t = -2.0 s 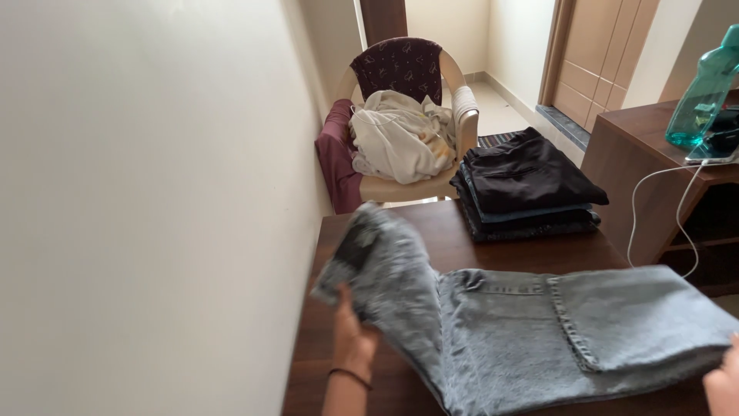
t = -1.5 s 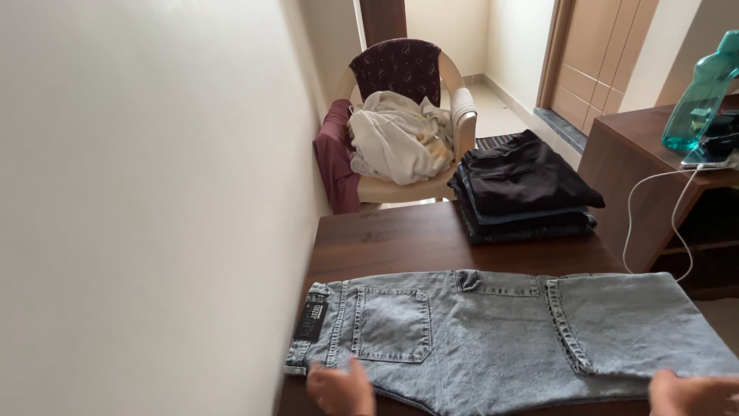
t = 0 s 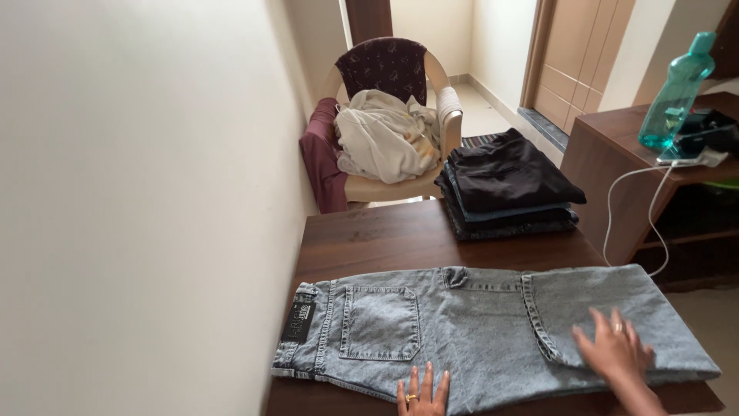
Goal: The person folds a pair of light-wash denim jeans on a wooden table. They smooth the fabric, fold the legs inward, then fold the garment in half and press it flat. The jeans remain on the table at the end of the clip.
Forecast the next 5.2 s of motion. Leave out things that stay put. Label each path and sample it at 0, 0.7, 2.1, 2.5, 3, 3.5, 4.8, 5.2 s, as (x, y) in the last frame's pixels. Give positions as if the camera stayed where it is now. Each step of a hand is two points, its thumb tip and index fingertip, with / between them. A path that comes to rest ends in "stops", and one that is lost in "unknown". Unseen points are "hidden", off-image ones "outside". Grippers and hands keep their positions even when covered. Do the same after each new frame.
left hand: (441, 386)/(444, 369) (443, 380)/(443, 369) (446, 381)/(444, 371) (456, 384)/(455, 369) (462, 391)/(447, 369) (463, 392)/(445, 372) (468, 406)/(445, 382) (470, 407)/(439, 378)
right hand: (573, 325)/(589, 309) (529, 351)/(532, 322) (460, 398)/(452, 375) (464, 395)/(464, 385) (460, 397)/(455, 369) (461, 399)/(454, 375) (474, 361)/(479, 327) (492, 379)/(494, 350)

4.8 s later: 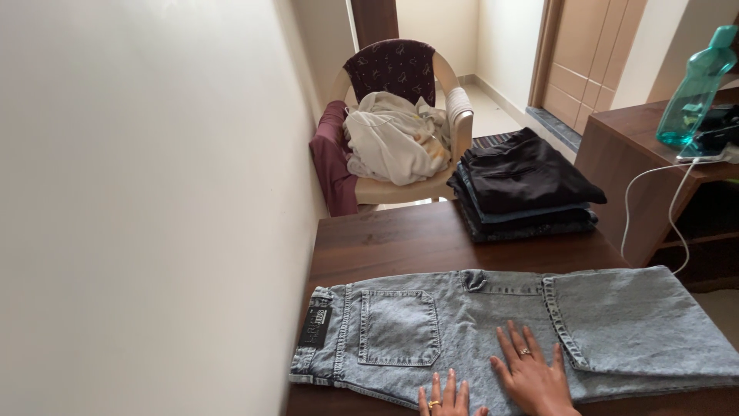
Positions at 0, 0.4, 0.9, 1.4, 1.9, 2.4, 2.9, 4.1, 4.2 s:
right hand: (493, 360)/(498, 326) (510, 378)/(511, 349) (560, 363)/(585, 338) (576, 344)/(589, 330) (598, 333)/(610, 318) (601, 336)/(612, 309) (564, 343)/(557, 323) (613, 316)/(571, 273) (602, 315)/(558, 273)

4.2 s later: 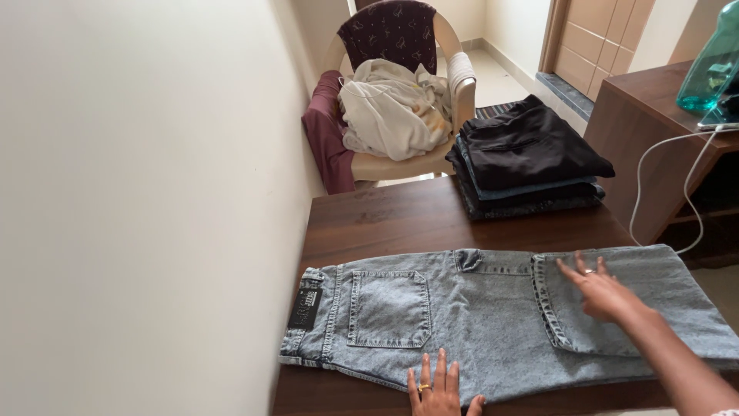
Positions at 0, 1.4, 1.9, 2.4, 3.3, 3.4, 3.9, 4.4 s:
right hand: (602, 301)/(556, 258) (563, 352)/(564, 321) (543, 347)/(556, 320) (561, 343)/(564, 328) (547, 340)/(551, 333) (562, 333)/(561, 327) (555, 360)/(536, 327) (597, 321)/(592, 298)

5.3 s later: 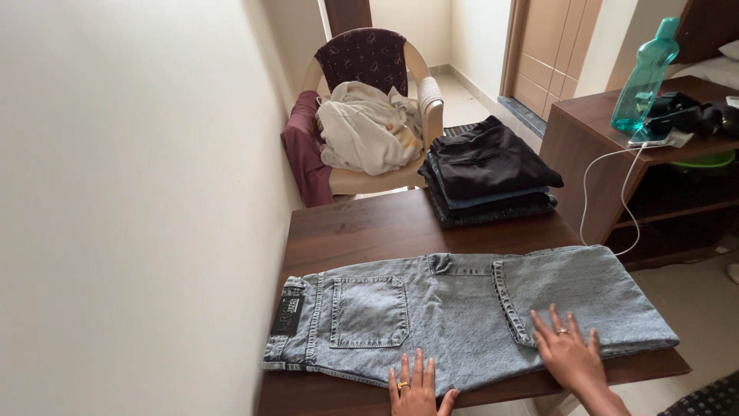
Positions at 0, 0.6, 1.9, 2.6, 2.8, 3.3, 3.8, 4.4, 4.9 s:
left hand: (455, 392)/(428, 359) (456, 390)/(428, 359) (368, 362)/(358, 338) (473, 385)/(451, 346) (472, 392)/(446, 348) (352, 367)/(326, 342) (300, 341)/(302, 347) (305, 335)/(304, 336) (367, 349)/(341, 320)
right hand: (537, 331)/(535, 308) (528, 338)/(522, 316) (503, 346)/(522, 312) (501, 347)/(518, 313) (501, 348)/(518, 314) (501, 348)/(518, 314) (501, 349)/(517, 315) (506, 351)/(521, 315) (500, 352)/(514, 314)

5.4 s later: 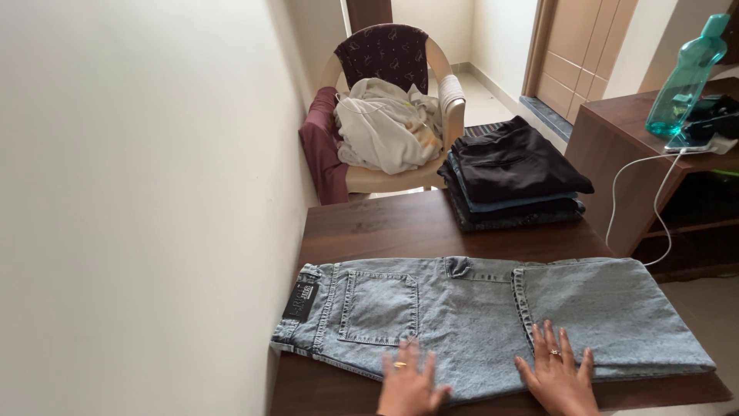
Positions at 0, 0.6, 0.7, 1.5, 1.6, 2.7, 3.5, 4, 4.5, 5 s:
left hand: (444, 384)/(421, 348) (461, 395)/(464, 366) (470, 410)/(465, 366) (451, 384)/(460, 366) (452, 384)/(459, 367) (459, 380)/(459, 370) (455, 384)/(460, 368) (453, 383)/(457, 368) (458, 378)/(459, 365) (461, 380)/(460, 369)
right hand: (518, 358)/(537, 325) (519, 361)/(536, 325) (521, 361)/(538, 328) (531, 347)/(535, 333) (545, 338)/(547, 328) (580, 334)/(597, 306) (540, 360)/(536, 334) (545, 357)/(543, 337) (539, 363)/(538, 336) (522, 377)/(520, 348)

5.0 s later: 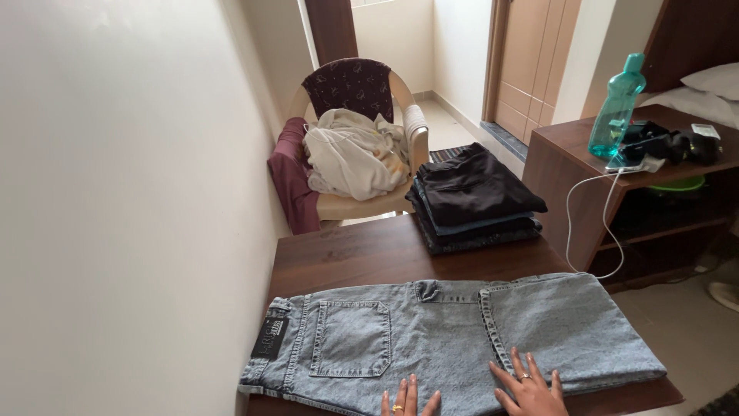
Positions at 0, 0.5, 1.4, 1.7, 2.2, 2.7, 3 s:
right hand: (495, 387)/(492, 358) (500, 385)/(506, 351) (551, 340)/(553, 319) (539, 357)/(555, 329) (513, 361)/(519, 329) (505, 369)/(510, 336) (506, 363)/(509, 341)

